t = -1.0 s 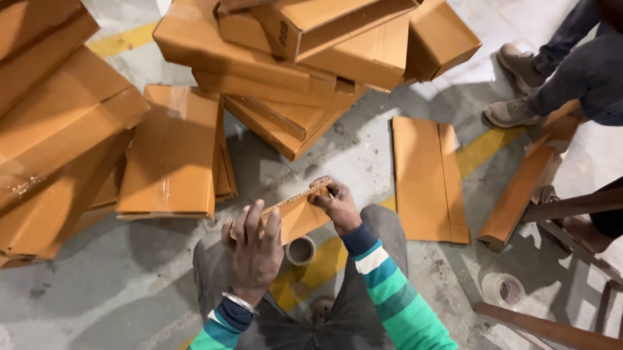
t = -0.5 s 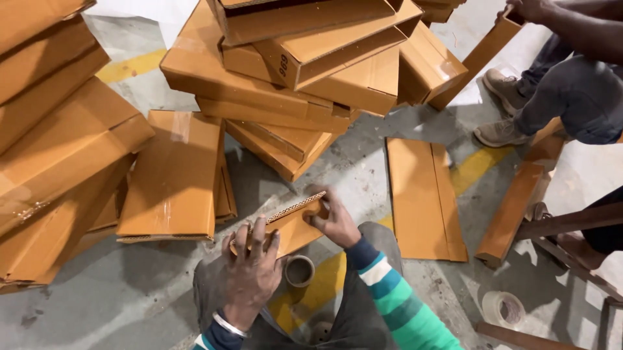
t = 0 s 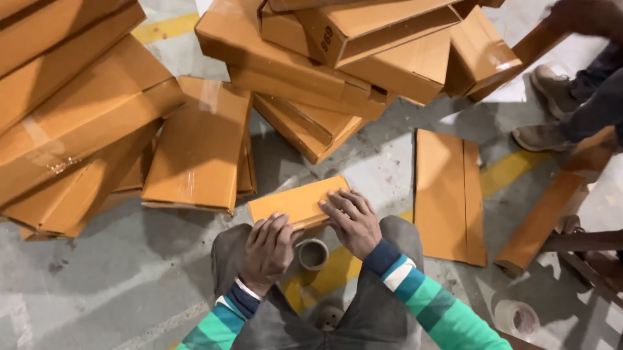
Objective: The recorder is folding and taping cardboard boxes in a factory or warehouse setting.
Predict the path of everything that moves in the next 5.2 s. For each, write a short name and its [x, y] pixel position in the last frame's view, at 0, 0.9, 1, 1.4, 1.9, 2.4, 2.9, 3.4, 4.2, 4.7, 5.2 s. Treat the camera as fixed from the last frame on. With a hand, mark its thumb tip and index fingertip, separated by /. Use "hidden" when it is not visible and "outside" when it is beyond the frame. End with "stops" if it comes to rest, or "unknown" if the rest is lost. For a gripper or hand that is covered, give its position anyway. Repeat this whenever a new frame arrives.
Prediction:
small brown cardboard box: [300, 204] [287, 201] [284, 196] [280, 193] [265, 201] [268, 207] [259, 225] [264, 234] stops
roll of clear tape: [312, 255] [312, 255] [312, 255] [309, 246] [327, 264] [354, 215] [312, 150] [307, 153] [318, 172] [320, 228] [310, 221]
left hand: [297, 232]/[292, 218] [297, 217]/[298, 180] [301, 215]/[303, 179] [310, 214]/[300, 174] [310, 212]/[296, 172] [310, 221]/[296, 180] [307, 229]/[291, 188] [258, 138]/[274, 130] [304, 152]/[316, 146] [284, 144]/[285, 148] [279, 156]/[274, 158]
right hand: [329, 218]/[321, 196] [310, 223]/[307, 177] [311, 226]/[311, 190] [310, 263]/[305, 255] [346, 278]/[334, 260] [366, 242]/[362, 222] [304, 178]/[306, 165] [300, 183]/[300, 172] [323, 201]/[319, 180] [322, 240]/[321, 222] [311, 212]/[303, 217]

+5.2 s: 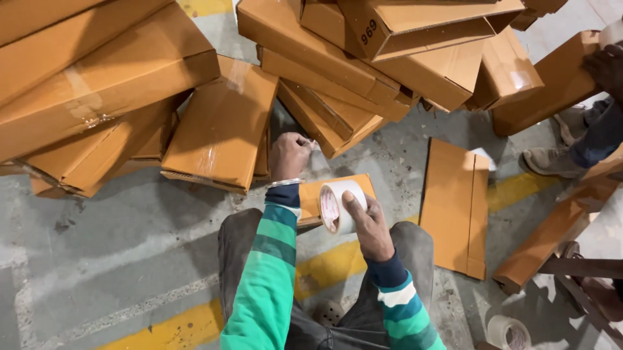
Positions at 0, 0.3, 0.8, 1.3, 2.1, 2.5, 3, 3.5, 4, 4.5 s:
small brown cardboard box: [315, 200] [315, 200] [326, 195] [351, 187] [376, 164] [388, 165] [365, 195] [345, 194] [332, 199] [330, 204]
roll of clear tape: [342, 207] [342, 208] [346, 206] [347, 202] [337, 242] hidden hidden hidden [375, 171] [357, 164]
left hand: [311, 143]/[306, 145] [308, 153]/[306, 154] [300, 188]/[304, 186] [321, 169]/[322, 178] [311, 206]/[308, 162] [326, 217]/[332, 183] [341, 223]/[341, 213] [340, 217]/[335, 219] [342, 218]/[336, 222] [337, 236]/[337, 229]
right hand: [346, 197]/[335, 202] [346, 201]/[336, 204] [348, 201]/[338, 199] [348, 199]/[338, 195] [342, 233]/[337, 234] [325, 220]/[320, 217] [327, 231]/[343, 209] [326, 229]/[324, 226] [357, 185]/[353, 177] [327, 174]/[333, 170]

